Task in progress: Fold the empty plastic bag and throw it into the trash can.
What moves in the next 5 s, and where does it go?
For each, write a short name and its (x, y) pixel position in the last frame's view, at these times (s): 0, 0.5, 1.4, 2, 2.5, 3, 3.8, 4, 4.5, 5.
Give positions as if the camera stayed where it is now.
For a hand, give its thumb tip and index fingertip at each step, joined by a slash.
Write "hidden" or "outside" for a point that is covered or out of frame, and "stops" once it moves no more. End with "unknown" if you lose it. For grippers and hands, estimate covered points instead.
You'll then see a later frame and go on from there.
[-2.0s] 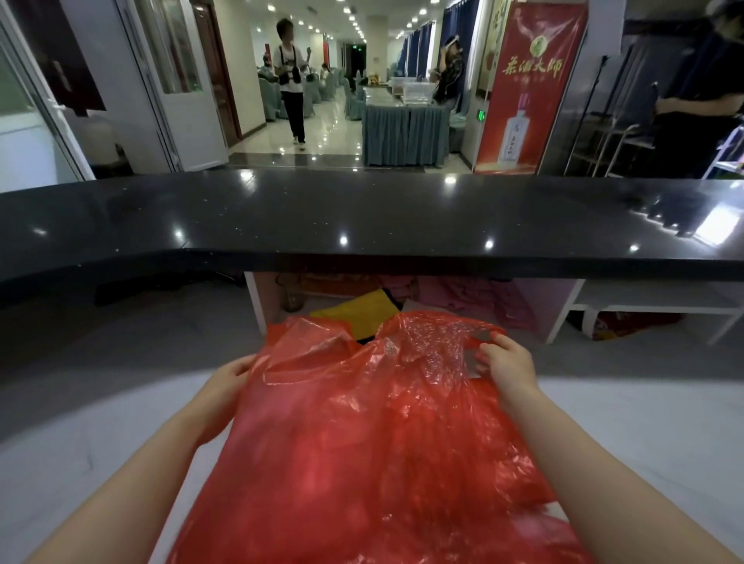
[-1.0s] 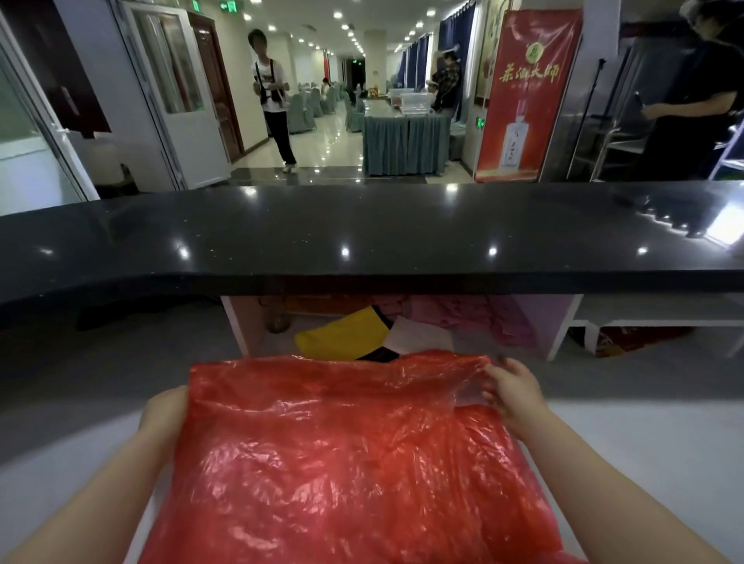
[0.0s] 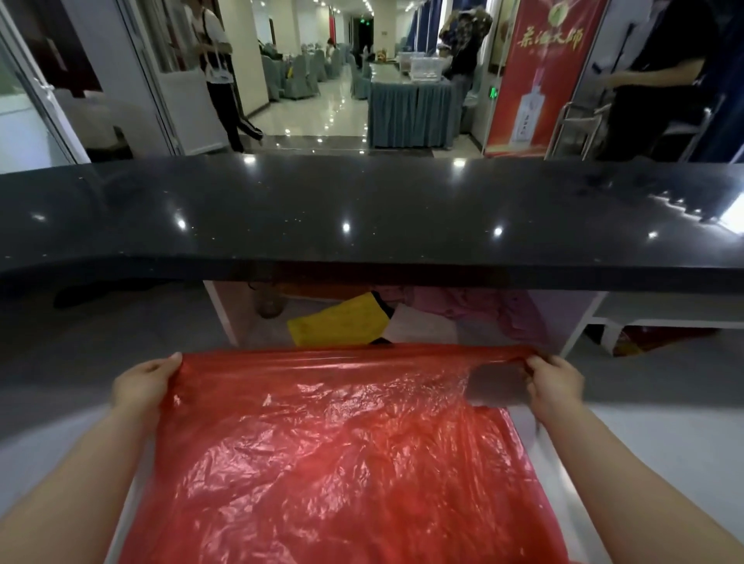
red plastic bag with handles: (343, 454) (346, 455) (336, 483) (334, 559) outside outside outside outside outside outside
left hand: (181, 353)/(179, 360) (235, 362)/(205, 335) (257, 395)/(234, 352) (209, 548)/(188, 477) outside outside outside outside outside outside
right hand: (526, 361)/(526, 355) (450, 354)/(481, 323) (390, 377)/(408, 342) (402, 486)/(413, 426) outside outside outside outside outside (695, 468)/(671, 462)

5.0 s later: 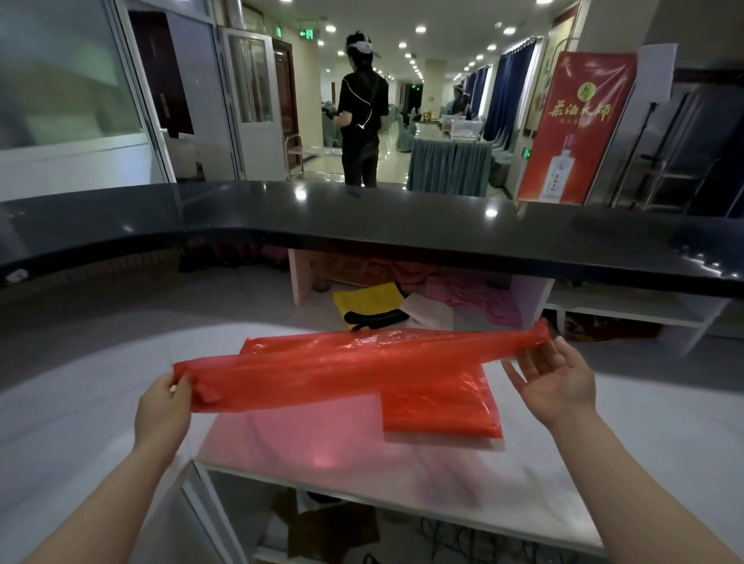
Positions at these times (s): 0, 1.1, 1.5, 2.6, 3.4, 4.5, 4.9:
red plastic bag with handles: (349, 366) (355, 335) (364, 332) (353, 357) (358, 355) (353, 352) (335, 366)
left hand: (181, 371)/(194, 379) (222, 322)/(246, 338) (273, 343)/(277, 350) (252, 362)/(258, 348) (267, 352)/(272, 358) (291, 334)/(271, 311) (301, 345)/(282, 332)
right hand: (546, 336)/(533, 331) (439, 334)/(468, 293) (452, 338)/(469, 305) (412, 371)/(425, 373) (431, 374)/(434, 363) (421, 331)/(440, 308) (359, 351)/(370, 326)

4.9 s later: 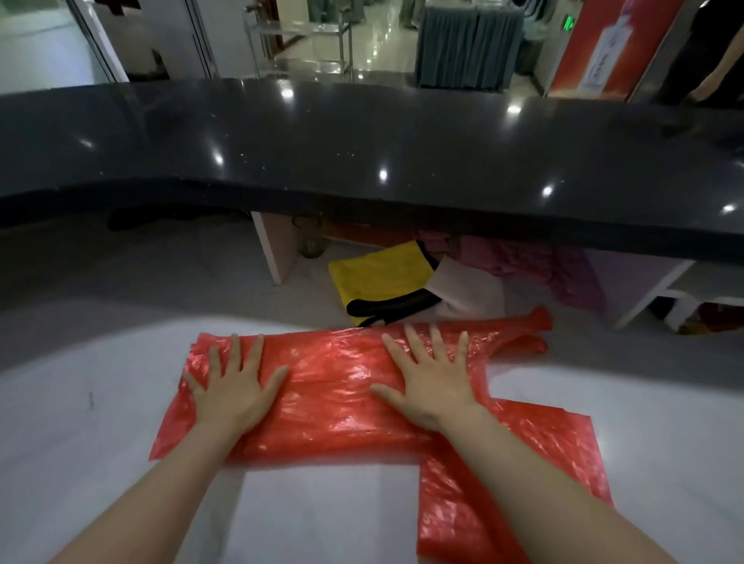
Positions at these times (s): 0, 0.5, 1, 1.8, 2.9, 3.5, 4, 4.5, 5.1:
red plastic bag with handles: (337, 393) (336, 394) (358, 399) (329, 379) (302, 397) (289, 416) (290, 415) (281, 421) (276, 418)
left hand: (284, 363)/(257, 333) (274, 359)/(249, 331) (396, 366)/(372, 319) (435, 404)/(423, 347) (319, 526)/(308, 461) (269, 492)/(276, 481) (311, 528)/(273, 456) outside/(265, 464) (282, 550)/(264, 476)
right hand: (372, 382)/(387, 327) (402, 366)/(409, 330) (496, 360)/(513, 345) (480, 325)/(447, 320) (389, 402)/(390, 390) (357, 400)/(386, 413) (363, 408)/(361, 349) (392, 442)/(342, 418) (363, 426)/(367, 438)

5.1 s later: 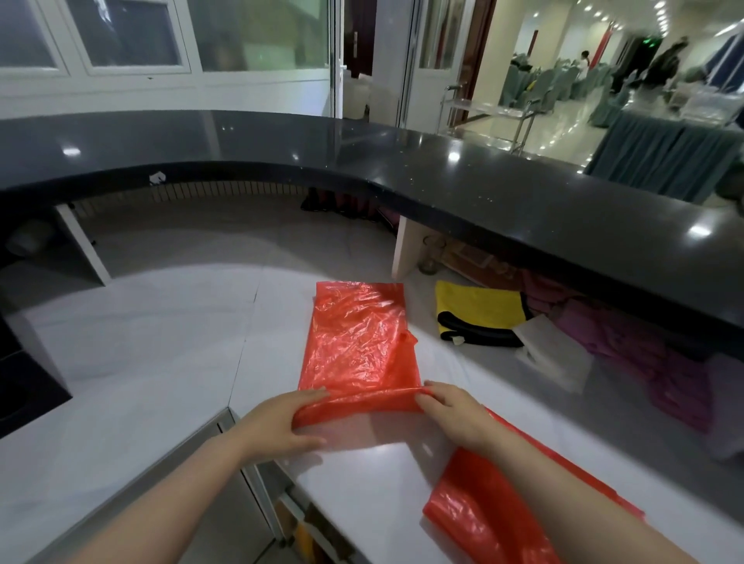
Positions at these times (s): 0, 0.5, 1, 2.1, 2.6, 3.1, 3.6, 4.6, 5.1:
red plastic bag with handles: (360, 355) (370, 371) (381, 378) (376, 390) (376, 394) (378, 392) (382, 394) (523, 452) (550, 431)
left hand: (328, 440)/(335, 390) (318, 373)/(319, 382) (342, 402)/(337, 379) (397, 401)/(379, 347) (401, 396)/(380, 343) (385, 386)/(379, 344) (352, 413)/(350, 364) (473, 400)/(496, 380) (483, 392)/(498, 384)
right hand: (417, 395)/(416, 409) (410, 415)/(404, 376) (411, 390)/(408, 385) (400, 371)/(414, 326) (402, 376)/(394, 348) (403, 374)/(398, 348) (419, 366)/(445, 355) (575, 476)/(579, 465) (609, 475)/(609, 447)

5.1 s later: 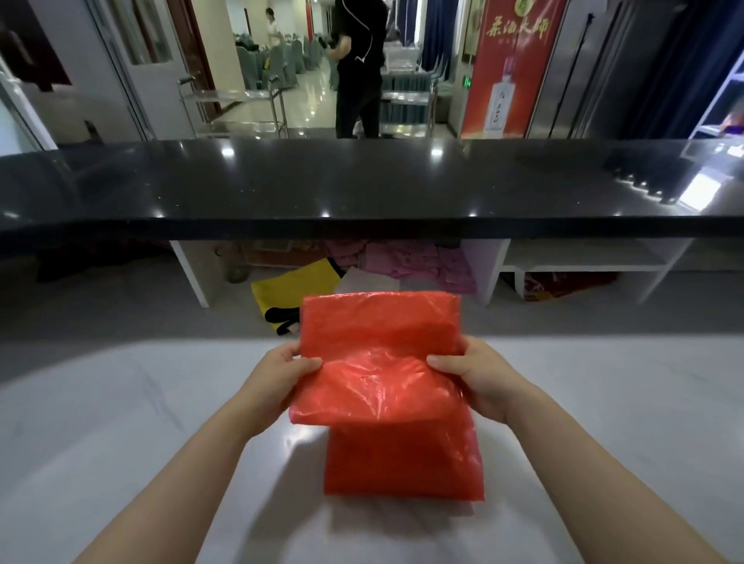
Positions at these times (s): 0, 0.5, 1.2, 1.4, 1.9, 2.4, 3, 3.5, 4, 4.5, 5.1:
red plastic bag with handles: (379, 358) (388, 347) (330, 357) (289, 380) (233, 424) (225, 434) (232, 433) (228, 426) (240, 424) stops
folded red plastic bag: (403, 454) (403, 454) (403, 454) (403, 454) (403, 454) (403, 454) (403, 454) (403, 454) (403, 454) (403, 454) (406, 428)
left hand: (320, 362)/(330, 347) (324, 343)/(339, 330) (286, 381)/(286, 356) (248, 410)/(244, 379) (195, 432)/(205, 386) (220, 438)/(208, 395) (223, 433)/(219, 392) (203, 422)/(206, 379) (283, 435)/(288, 400) (331, 373)/(331, 357) (359, 410)/(356, 355)
right hand: (424, 363)/(417, 343) (434, 338)/(433, 338) (380, 359)/(367, 334) (340, 377)/(325, 348) (266, 421)/(264, 381) (233, 420)/(229, 385) (235, 420)/(234, 385) (236, 414)/(242, 378) (385, 397)/(382, 372) (412, 402)/(401, 371) (425, 408)/(427, 388)

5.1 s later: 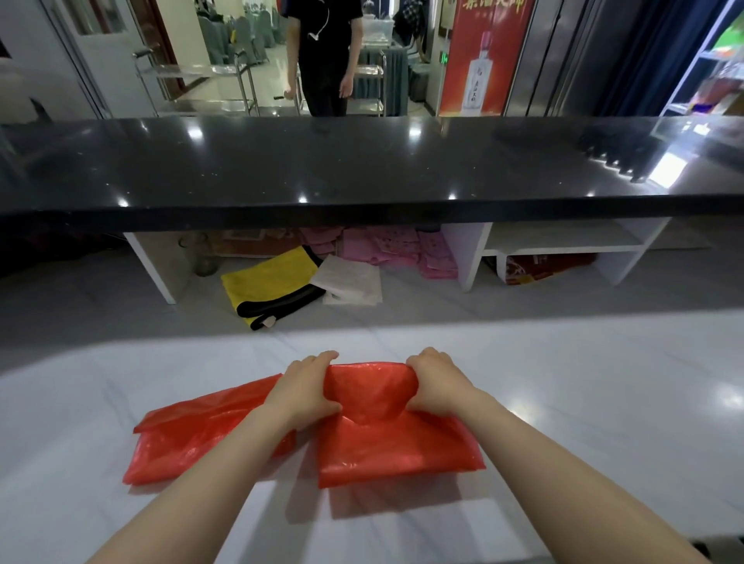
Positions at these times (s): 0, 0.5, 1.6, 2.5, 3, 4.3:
folded red plastic bag: (389, 424) (385, 394) (411, 406) (414, 407) (406, 405) (225, 389)
left hand: (341, 406)/(336, 349) (338, 354)/(344, 336) (374, 441)/(385, 399) (401, 430)/(398, 380) (368, 400)/(361, 345) (244, 458)/(261, 417)
right hand: (409, 400)/(410, 379) (408, 370)/(406, 355) (431, 427)/(417, 408) (405, 399)/(409, 362) (402, 389)/(406, 354) (234, 391)/(245, 364)

